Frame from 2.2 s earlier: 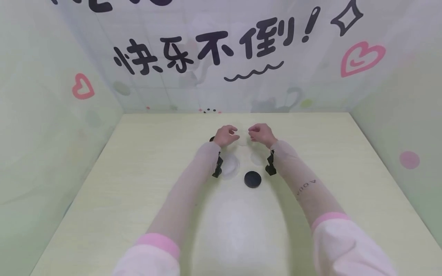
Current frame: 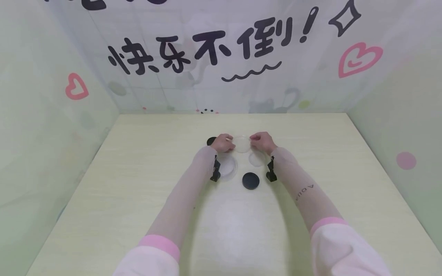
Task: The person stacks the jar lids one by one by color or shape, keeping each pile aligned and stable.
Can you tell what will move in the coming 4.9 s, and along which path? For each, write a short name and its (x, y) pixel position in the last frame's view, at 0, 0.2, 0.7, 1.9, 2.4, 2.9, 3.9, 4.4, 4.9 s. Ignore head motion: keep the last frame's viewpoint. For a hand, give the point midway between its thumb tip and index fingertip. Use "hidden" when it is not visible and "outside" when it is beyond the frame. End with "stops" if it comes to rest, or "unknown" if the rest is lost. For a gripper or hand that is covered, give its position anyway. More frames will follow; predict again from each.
medium clear jar lid: (242, 144) (242, 144) (240, 140) (229, 148) (224, 158) (222, 162) stops
left hand: (236, 142) (236, 142) (233, 137) (221, 144) (216, 150) (215, 154) stops
right hand: (252, 141) (252, 140) (252, 134) (239, 142) (234, 149) (232, 154) stops

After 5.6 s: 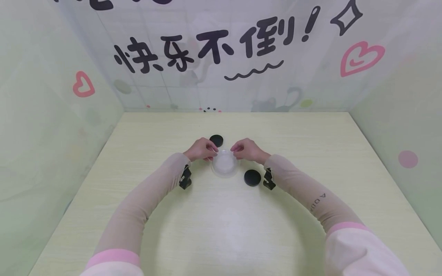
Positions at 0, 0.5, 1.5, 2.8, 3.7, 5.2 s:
left hand: (218, 154) (217, 153) (228, 145) (255, 149) (256, 152) (251, 145)
right hand: (234, 153) (234, 153) (251, 144) (266, 150) (268, 154) (263, 146)

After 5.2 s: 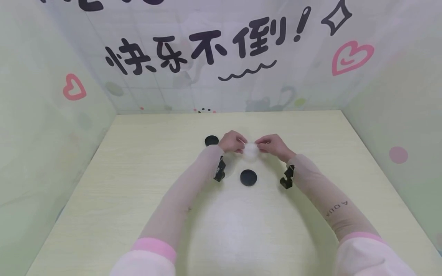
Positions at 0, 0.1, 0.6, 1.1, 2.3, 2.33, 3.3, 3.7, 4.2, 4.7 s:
small clear jar lid: (251, 150) (250, 149) (241, 149) (233, 150) (223, 158) (222, 158) (221, 160) stops
left hand: (246, 145) (245, 145) (238, 145) (229, 145) (217, 153) (217, 153) (216, 156) stops
right hand: (258, 145) (257, 145) (249, 144) (240, 144) (228, 152) (228, 152) stops

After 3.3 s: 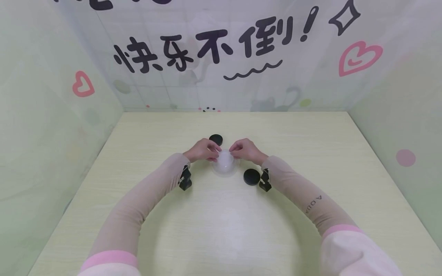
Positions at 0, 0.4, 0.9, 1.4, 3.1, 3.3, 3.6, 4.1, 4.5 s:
left hand: (220, 154) (219, 155) (219, 156) (219, 155) (210, 139) (211, 138) (211, 139) (214, 141) (217, 142)
right hand: (231, 153) (230, 154) (230, 154) (231, 154) (226, 141) (225, 140) (224, 140) (226, 141) (229, 141)

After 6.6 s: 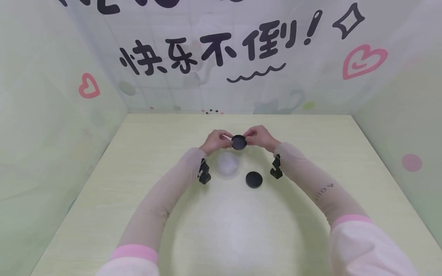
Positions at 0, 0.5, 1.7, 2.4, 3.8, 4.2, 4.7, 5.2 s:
small black jar lid: (238, 143) (249, 151) (256, 170) (255, 175) (254, 176) stops
left hand: (234, 140) (244, 148) (251, 166) (251, 170) (251, 171) stops
right hand: (246, 138) (255, 146) (262, 166) (260, 170) (260, 172) stops

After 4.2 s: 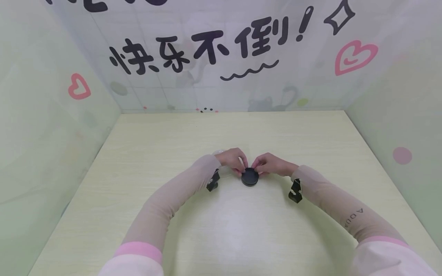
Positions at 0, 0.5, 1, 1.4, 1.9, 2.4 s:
small black jar lid: (250, 176) (250, 176) (250, 177) (250, 175) (252, 168) (253, 162)
larger black jar lid: (250, 180) (250, 180) (250, 180) (250, 178) (252, 171) (253, 166)
left hand: (246, 171) (245, 171) (246, 172) (246, 170) (248, 163) (249, 157)
right hand: (255, 171) (255, 172) (255, 173) (256, 171) (257, 163) (259, 157)

